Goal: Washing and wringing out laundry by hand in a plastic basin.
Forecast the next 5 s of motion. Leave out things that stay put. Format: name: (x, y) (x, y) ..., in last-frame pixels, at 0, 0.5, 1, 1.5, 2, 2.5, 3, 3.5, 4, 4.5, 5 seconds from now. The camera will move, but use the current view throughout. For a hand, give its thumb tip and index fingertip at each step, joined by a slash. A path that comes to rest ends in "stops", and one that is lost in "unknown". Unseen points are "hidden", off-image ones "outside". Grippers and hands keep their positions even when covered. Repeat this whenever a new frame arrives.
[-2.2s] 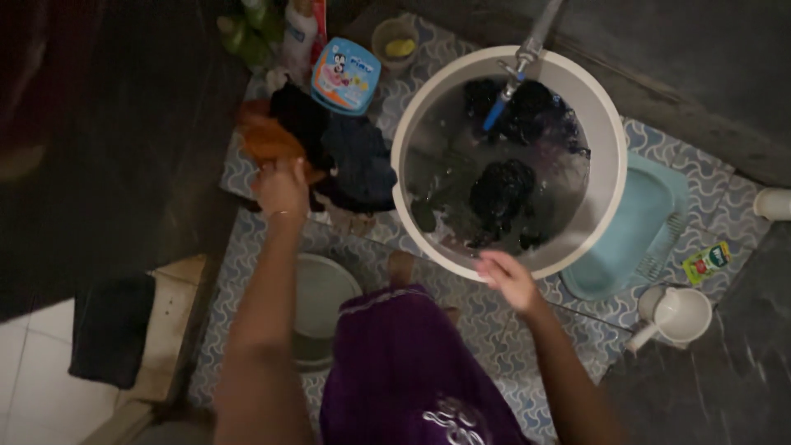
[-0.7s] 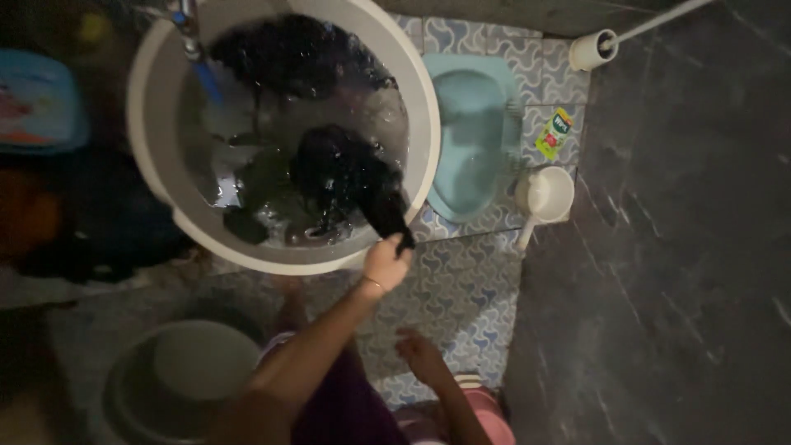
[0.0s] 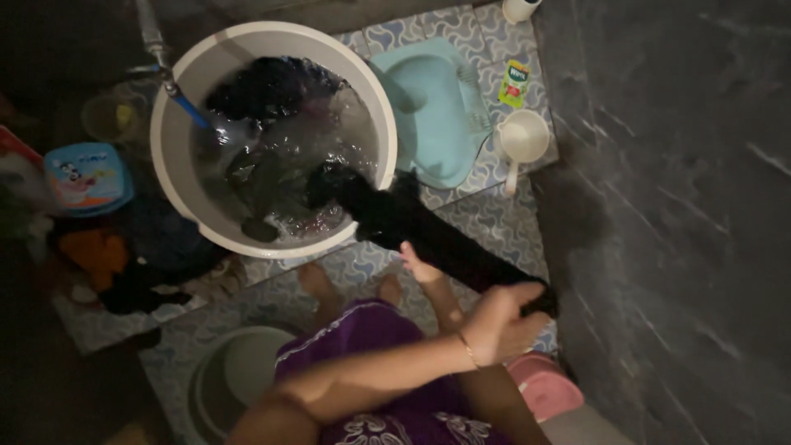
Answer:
black garment: (426, 235) (461, 248) (442, 246) (614, 350) (596, 324) (479, 275) (583, 301) (553, 305) (530, 307) (628, 292) (512, 275)
left hand: (536, 310)/(537, 305) (542, 312)/(548, 297) (348, 215)/(355, 206) (422, 299)/(418, 234) (448, 288)/(437, 236) (469, 275)/(474, 254) (572, 270)/(595, 229) (623, 302)/(630, 277) (629, 284)/(615, 273) (562, 339)/(582, 235) (500, 267)/(499, 254)
right hand: (407, 244)/(404, 253) (531, 296)/(529, 291) (519, 270)/(516, 259) (634, 323)/(654, 290) (726, 376)/(736, 362) (538, 303)/(544, 291) (597, 361)/(628, 236) (512, 276)/(541, 247) (504, 264)/(523, 245) (608, 308)/(627, 272) (537, 298)/(572, 261)

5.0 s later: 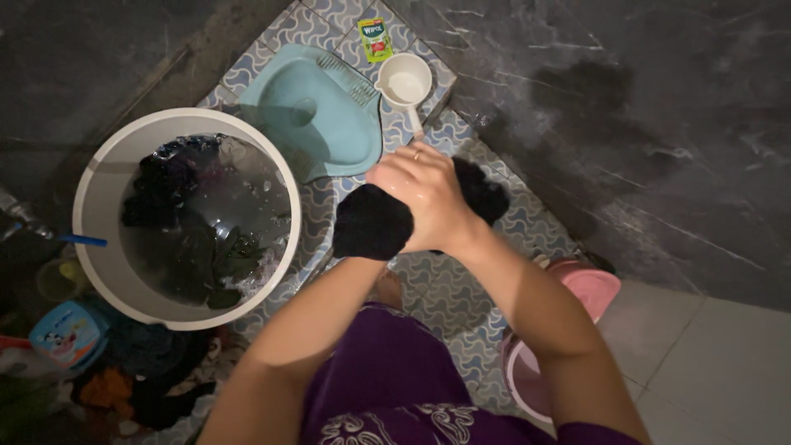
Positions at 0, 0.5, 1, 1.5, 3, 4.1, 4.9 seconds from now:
black garment: (402, 213) (384, 189) (427, 207) (526, 199) (166, 345) stops
dark green garment: (220, 263) (220, 263) (220, 263) (220, 263) (220, 263) (183, 248) (242, 243)
left hand: (413, 210)/(408, 198) (445, 192)/(431, 186) (450, 177)/(442, 167) (468, 170)/(466, 141) (171, 365)/(134, 402) (220, 326)/(178, 341) (261, 306)/(273, 314)
right hand: (366, 227)/(373, 177) (451, 191)/(432, 160) (456, 213)/(457, 178) (478, 173)/(461, 161) (372, 231)/(379, 234) (326, 249)/(322, 241) (296, 219)/(288, 208)

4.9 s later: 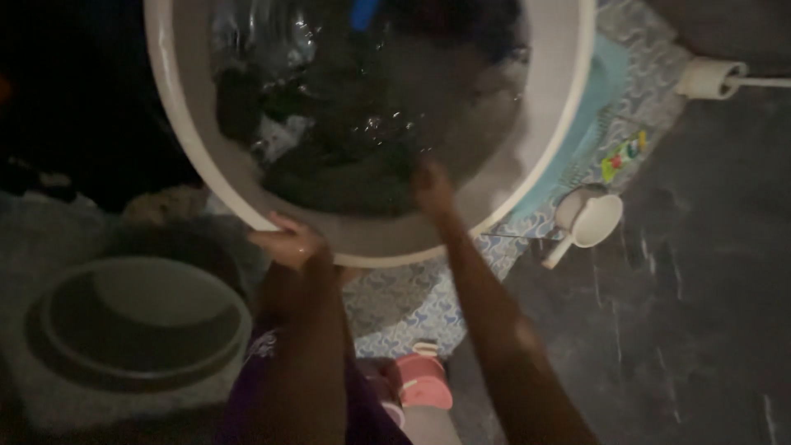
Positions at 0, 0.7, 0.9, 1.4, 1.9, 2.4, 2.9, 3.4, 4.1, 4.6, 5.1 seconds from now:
small black-and-white patterned cloth: hidden (414, 195) (423, 237) (543, 396) outside outside (529, 438) (439, 384) outside (51, 96) (51, 96)
grey-beige cloth: hidden hidden hidden (537, 150) (537, 150) (537, 150) (537, 150) (537, 150) hidden hidden (427, 228)
left hand: (272, 213)/(267, 230) (277, 213)/(274, 232) (280, 211)/(276, 222) (482, 356)/(508, 323) outside outside (607, 393)/(573, 387) (401, 270)/(399, 260) (76, 80)/(14, 56) (193, 171)/(168, 171) (204, 145)/(101, 103)
right hand: (406, 182)/(413, 159) (412, 240)/(418, 238) (424, 293)/(428, 284) (582, 429)/(544, 383) outside/(601, 440) (526, 439)/(523, 420) (489, 350)/(508, 330) (463, 366)/(477, 322) (446, 251)/(441, 247) (452, 178)/(469, 162) (415, 252)/(430, 244)

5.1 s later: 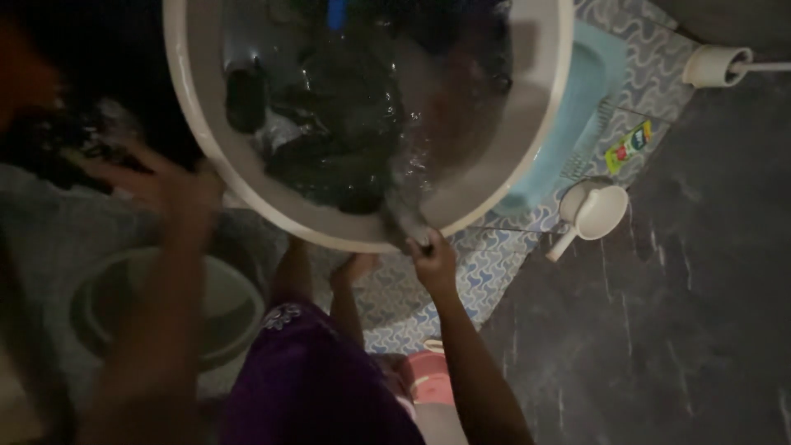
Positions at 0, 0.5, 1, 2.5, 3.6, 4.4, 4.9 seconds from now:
grey-beige cloth: (408, 216) (572, 407) outside (361, 267) (48, 79) stops
rust-red cloth: (451, 111) (451, 111) (451, 111) (451, 111) (421, 132) (441, 266) outside
left hand: (217, 161)/(134, 135) (559, 371)/(537, 331) outside/(624, 407) (338, 223)/(308, 220) (197, 104)/(176, 129) (403, 284)/(399, 213) (615, 423)/(647, 392)
right hand: (406, 240)/(419, 232) (536, 359)/(537, 329) (625, 431)/(596, 376) (458, 307)/(454, 289) (425, 145)/(437, 124) (473, 288)/(464, 272) (694, 426)/(667, 384)

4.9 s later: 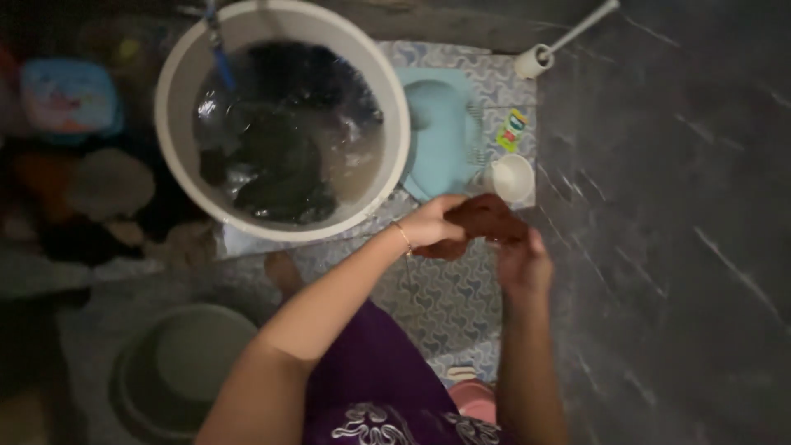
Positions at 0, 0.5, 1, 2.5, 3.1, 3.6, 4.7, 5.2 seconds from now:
rust-red cloth: (476, 222) (494, 263) (522, 277) (321, 255) outside outside stops
dark purple garment: hidden hidden hidden (324, 104) (324, 104) (324, 104) (315, 177) (424, 216)
left hand: (462, 236)/(478, 212) (520, 229)/(520, 226) (515, 299)/(533, 266) (266, 227)/(278, 228) (7, 218)/(12, 221) (162, 226)/(123, 229) (243, 236)/(232, 225) (418, 246)/(405, 180)
right hand: (532, 229)/(512, 216) (507, 266)/(479, 240) (523, 256)/(504, 233) (374, 239)/(356, 243) (295, 255)/(291, 255) (318, 174)/(318, 167) (369, 258)/(367, 255) (503, 251)/(494, 237)

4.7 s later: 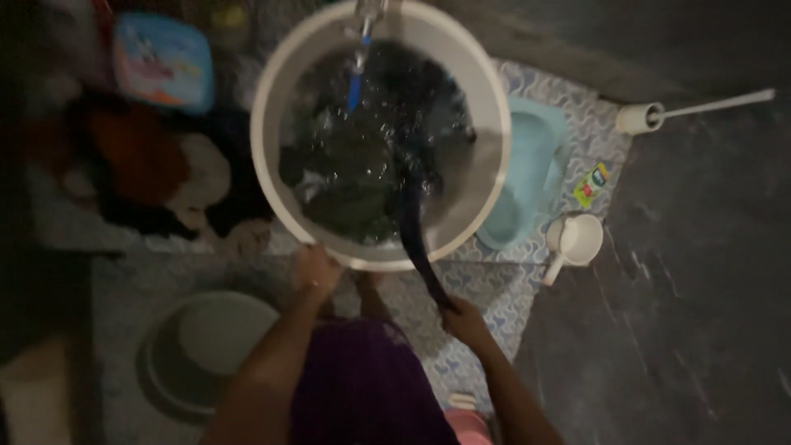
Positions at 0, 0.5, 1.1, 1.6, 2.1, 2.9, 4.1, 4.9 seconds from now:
dark purple garment: (417, 229) (563, 342) outside outside outside outside (636, 416) outside
left hand: (331, 260)/(322, 246) (509, 326)/(512, 263) (519, 339)/(533, 309) outside/(646, 412) (635, 440)/(638, 413) (577, 431)/(616, 398) outside/(674, 442) (632, 441)/(637, 428)
right hand: (441, 307)/(438, 303) (613, 375)/(604, 356) outside outside/(648, 409) (531, 383)/(554, 360) (606, 444)/(648, 431) (601, 420)/(573, 364) (638, 401)/(618, 384)

